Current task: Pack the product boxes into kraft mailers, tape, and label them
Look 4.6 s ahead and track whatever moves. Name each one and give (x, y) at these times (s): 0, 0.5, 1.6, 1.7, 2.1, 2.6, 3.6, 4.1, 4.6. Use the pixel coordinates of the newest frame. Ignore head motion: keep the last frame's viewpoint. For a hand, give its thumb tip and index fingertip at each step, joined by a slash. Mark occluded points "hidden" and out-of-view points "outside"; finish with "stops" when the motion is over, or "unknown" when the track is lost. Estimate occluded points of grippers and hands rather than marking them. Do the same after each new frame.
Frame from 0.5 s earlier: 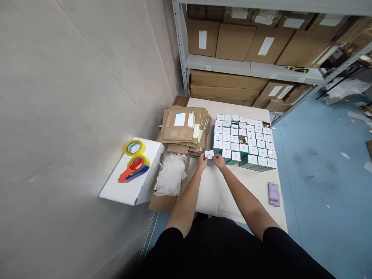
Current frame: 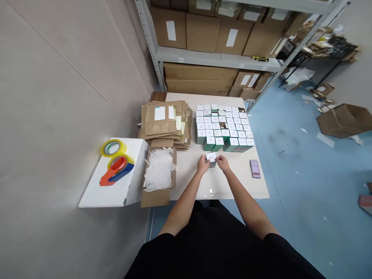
white and green product box: (211, 160) (215, 167) (206, 162) (207, 163) (209, 164) stops
left hand: (209, 160)/(207, 156) (214, 170)/(211, 160) (209, 167)/(203, 158) (209, 168)/(203, 158) (208, 168)/(204, 158) (207, 167)/(208, 160) (211, 168)/(209, 164) (203, 154)/(201, 153) (208, 161)/(208, 159)
right hand: (215, 158)/(217, 160) (220, 168)/(220, 168) (208, 169)/(209, 156) (208, 167)/(208, 155) (211, 168)/(209, 158) (211, 167)/(209, 160) (211, 168)/(210, 163) stops

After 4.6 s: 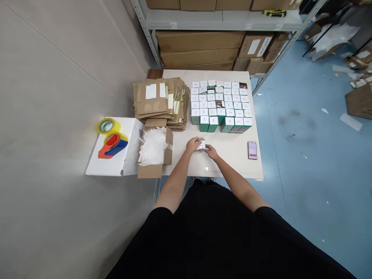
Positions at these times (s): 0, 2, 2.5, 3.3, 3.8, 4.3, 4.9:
white and green product box: (202, 146) (194, 144) (195, 144) (197, 143) (190, 149) stops
pink bottle: hidden (199, 143) (199, 142) (200, 130) (197, 128) (194, 130) (195, 126)
left hand: (200, 141)/(200, 139) (198, 149)/(200, 137) (198, 149)/(198, 137) (198, 149)/(197, 137) (193, 136)/(191, 129) (186, 122)/(188, 116) (195, 119)/(189, 103)
right hand: (203, 149)/(203, 144) (204, 143)/(206, 144) (197, 145)/(201, 140) (198, 131)/(204, 122) (211, 121)/(214, 122) (198, 142)/(200, 132) (192, 140)/(200, 133)

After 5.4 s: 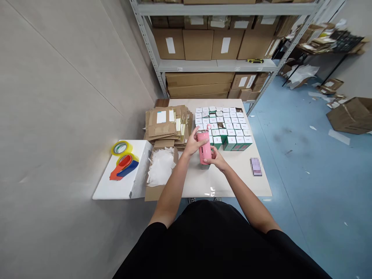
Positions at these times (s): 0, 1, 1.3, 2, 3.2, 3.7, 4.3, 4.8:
right hand: (204, 160)/(206, 148) (206, 160)/(210, 142) (204, 161)/(211, 142) stops

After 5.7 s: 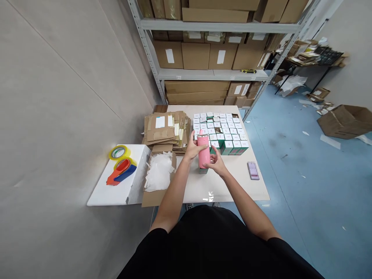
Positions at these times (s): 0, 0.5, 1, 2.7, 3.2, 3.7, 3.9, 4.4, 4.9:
pink bottle: (204, 152) (205, 151) (205, 150) (205, 163) hidden hidden hidden hidden hidden
left hand: (209, 145)/(195, 131) (206, 143)/(197, 132) (206, 143)/(198, 131) (207, 165)/(207, 160) (209, 169)/(207, 165) (201, 163)/(200, 161) (202, 165)/(202, 160) (202, 170)/(203, 166) (202, 169)/(204, 165)
right hand: (204, 164)/(212, 145) (205, 163)/(212, 145) (205, 162)/(213, 144) (207, 162)/(209, 166) (208, 163)/(210, 167) unknown

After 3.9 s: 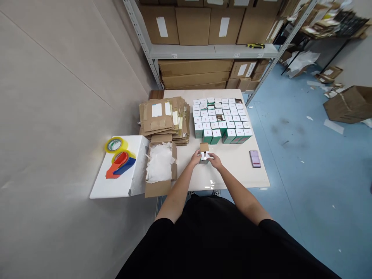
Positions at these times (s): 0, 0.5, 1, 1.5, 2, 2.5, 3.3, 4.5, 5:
white and green product box: (205, 157) (206, 156) (205, 157) (205, 156) (205, 157) (202, 157) (188, 148) stops
left hand: (203, 155)/(203, 150) (203, 161)/(204, 156) (203, 159)/(205, 155) (203, 158)/(205, 155) (203, 158)/(204, 156) (201, 157)/(198, 152) (185, 148)/(183, 142) (156, 129)/(149, 125) (150, 128)/(149, 127)
right hand: (208, 158)/(208, 154) (210, 159)/(211, 155) (210, 158)/(209, 157) (209, 158)/(207, 157) (208, 161)/(207, 161) (205, 156)/(206, 155) (193, 145)/(193, 145) (168, 136)/(164, 128) (170, 134)/(166, 128)

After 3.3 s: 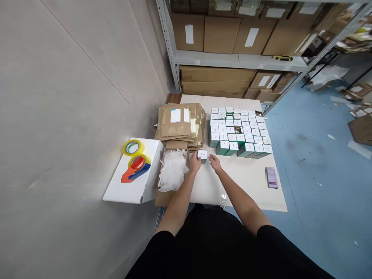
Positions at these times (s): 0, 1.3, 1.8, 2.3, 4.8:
flat kraft mailer with white label: (176, 122) (176, 123) (176, 122) (180, 118) (231, 173)
left hand: (199, 157)/(197, 151) (173, 134)/(166, 129) (167, 133)/(166, 131) (170, 131)/(171, 128) unknown
right hand: (208, 155)/(208, 154) (184, 142)/(180, 134) (186, 141)/(182, 134) (188, 134)/(192, 126) (239, 194)/(237, 184)

